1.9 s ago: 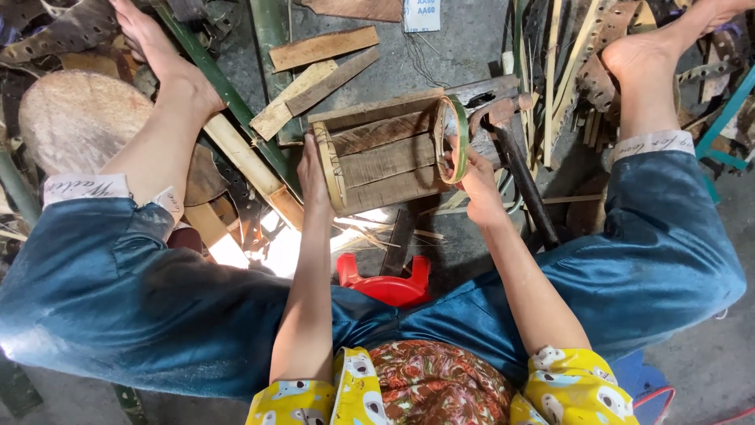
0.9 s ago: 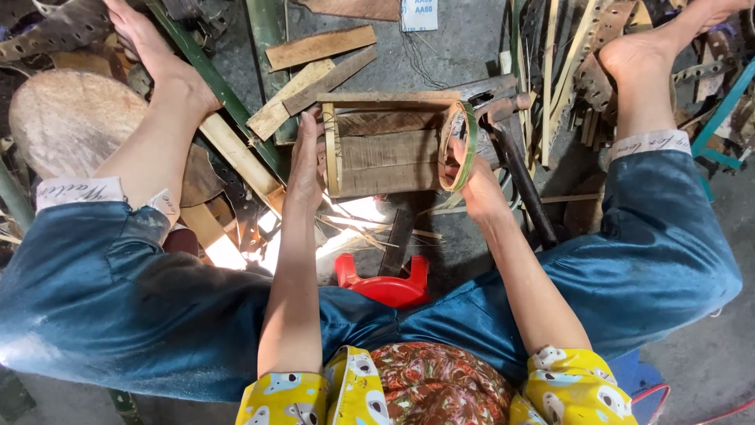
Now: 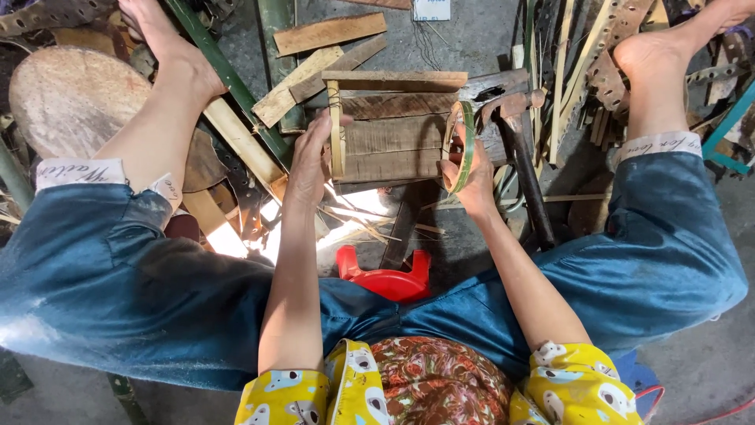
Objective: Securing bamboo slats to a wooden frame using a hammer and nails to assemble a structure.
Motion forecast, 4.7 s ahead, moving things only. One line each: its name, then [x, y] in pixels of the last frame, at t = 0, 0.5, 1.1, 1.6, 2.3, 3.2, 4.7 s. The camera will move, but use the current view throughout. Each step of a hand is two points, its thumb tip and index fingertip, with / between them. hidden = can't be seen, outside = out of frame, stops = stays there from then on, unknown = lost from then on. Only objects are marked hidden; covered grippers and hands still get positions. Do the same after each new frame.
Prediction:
left hand: [331, 117]/[351, 116] [318, 136]/[324, 131] [342, 160]/[331, 142] [437, 186]/[452, 153] [434, 194]/[445, 151] [434, 183]/[442, 139] [433, 180]/[440, 157]
right hand: [442, 164]/[455, 128] [441, 160]/[457, 126] [439, 155]/[459, 125] [447, 158]/[455, 135] [449, 1]/outside outside [486, 163]/[493, 157]

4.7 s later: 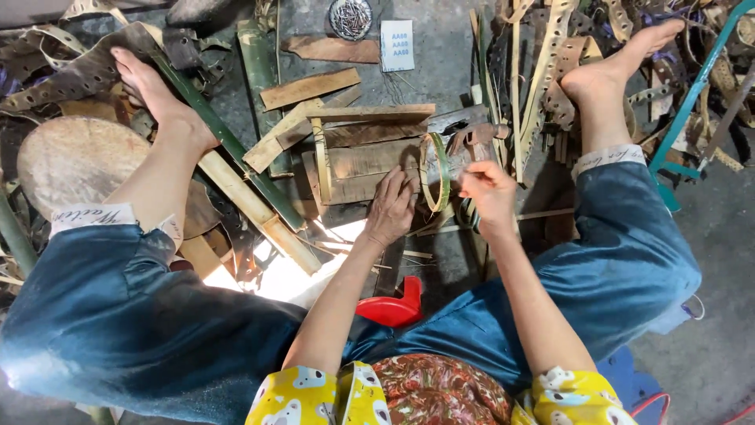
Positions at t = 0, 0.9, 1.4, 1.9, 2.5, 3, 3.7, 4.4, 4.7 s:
claw hammer: [479, 139] [479, 139] [479, 139] [479, 139] [490, 180] [478, 207] [472, 196] [475, 192] [478, 192]
left hand: [414, 198]/[418, 175] [415, 190]/[418, 178] [424, 184]/[423, 177] [423, 184]/[421, 181] [425, 181]/[421, 183] [425, 179]/[419, 183] stops
right hand: [461, 176]/[466, 170] [431, 179]/[430, 179] [428, 178]/[421, 179] [428, 181]/[420, 179] [475, 164]/[489, 154] [475, 180]/[471, 203] [467, 178]/[460, 197] [476, 174]/[469, 207] [483, 176]/[479, 201]

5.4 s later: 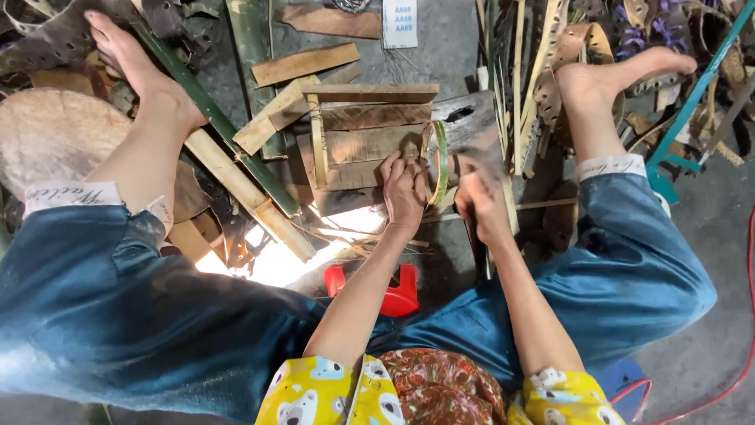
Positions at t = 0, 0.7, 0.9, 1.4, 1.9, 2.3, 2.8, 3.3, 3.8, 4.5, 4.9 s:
wooden slat frame with bamboo hoops: [373, 142] [372, 153] [372, 148] [375, 151] [375, 150] [380, 149] [393, 154] [385, 153] [378, 152] [407, 176] [456, 203]
claw hammer: [474, 195] [474, 196] [498, 190] [491, 193] [498, 160] [497, 165] [501, 159] [498, 167] stops
left hand: [421, 173]/[420, 179] [424, 171]/[423, 174] [425, 173]/[423, 176] [423, 174]/[423, 176] [422, 174]/[424, 172] [418, 178]/[423, 176] [317, 133]/[303, 117] [347, 149]/[343, 129] [332, 162]/[348, 147] [356, 213]/[368, 196] [395, 261]/[406, 241]
right hand: [474, 172]/[468, 210] [464, 175]/[467, 215] [498, 179]/[494, 204] [496, 175]/[486, 207] [488, 142]/[497, 155] [478, 148]/[505, 157] [478, 138]/[501, 142] [438, 157]/[450, 144] [438, 151]/[439, 137] [474, 182]/[473, 153] [536, 207]/[535, 168]

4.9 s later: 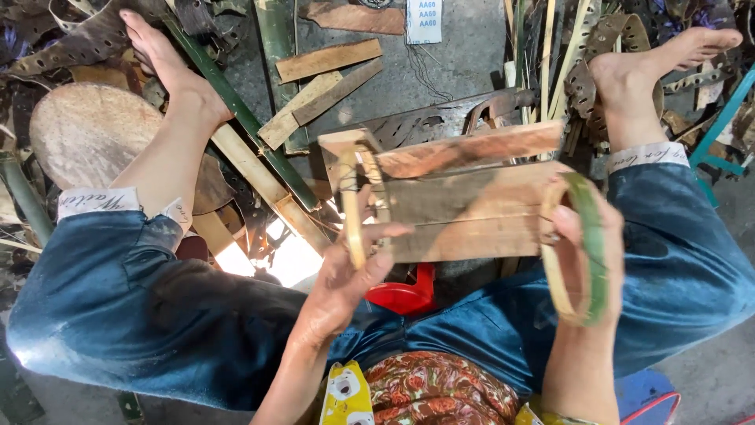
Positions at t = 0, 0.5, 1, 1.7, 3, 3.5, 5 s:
wooden slat frame with bamboo hoops: [458, 203] [433, 185] [348, 173] [344, 173] [393, 172] [391, 171] [386, 163]
left hand: [393, 258]/[408, 237] [350, 190]/[369, 178] [250, 128]/[297, 133] [291, 145]/[305, 140] [349, 172]/[350, 170] [358, 156]/[338, 165] [385, 226]/[401, 188]
right hand: [545, 210]/[548, 168] [489, 195]/[494, 177] [405, 181]/[411, 172] [402, 169]/[408, 159] [446, 147]/[451, 140] [439, 160]/[442, 151] [438, 209]/[452, 188]

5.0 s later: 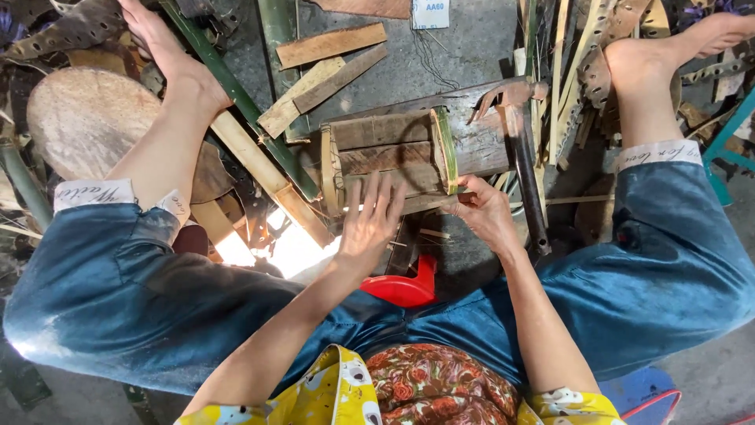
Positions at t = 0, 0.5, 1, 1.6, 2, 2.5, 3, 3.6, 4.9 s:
left hand: [388, 223]/[404, 185] [378, 192]/[406, 180] [380, 200]/[402, 195] [385, 203]/[405, 199] [376, 193]/[398, 185] [377, 192]/[386, 202] [408, 198]/[405, 179] [421, 156]/[421, 150] [421, 152]/[435, 135]
right hand: [442, 207]/[456, 184] [460, 185]/[462, 165] [442, 131]/[453, 136] [434, 132]/[450, 125] [435, 131]/[452, 127] [428, 129]/[446, 122] [430, 130]/[448, 128] [444, 138]/[453, 131] outside

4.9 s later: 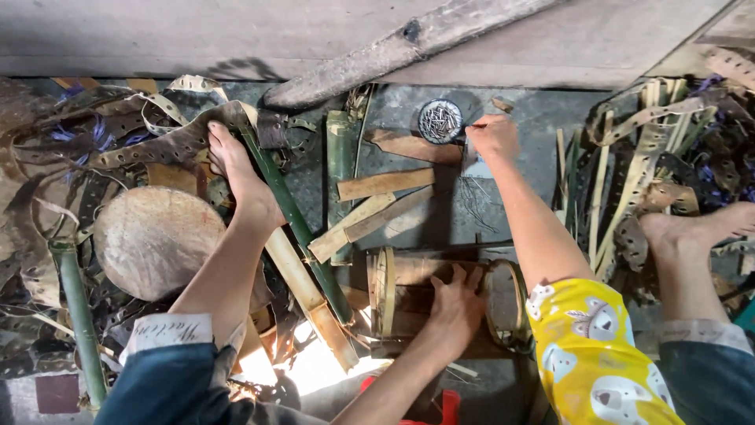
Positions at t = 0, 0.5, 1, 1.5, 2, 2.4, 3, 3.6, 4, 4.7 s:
wooden slat frame with bamboo hoops: [439, 301] [437, 299] [437, 298] [437, 298] [432, 275] [436, 280] [438, 279] [437, 276] [432, 278] [431, 285]
left hand: [468, 310]/[481, 292] [477, 312]/[484, 288] [475, 314]/[481, 296] [467, 307]/[476, 296] [461, 284]/[464, 284] [461, 294]/[469, 286] [460, 293]/[475, 284] [458, 294]/[476, 284] [470, 268]/[480, 261] [472, 269]/[475, 273]
right hand: [475, 130]/[477, 127] [471, 136]/[476, 140] [463, 125]/[464, 124] [483, 134]/[472, 128] [552, 226]/[546, 215] [511, 274]/[509, 272] [498, 275]/[497, 276] [490, 277]/[492, 276] [492, 277]/[495, 283] [481, 276]/[487, 278]

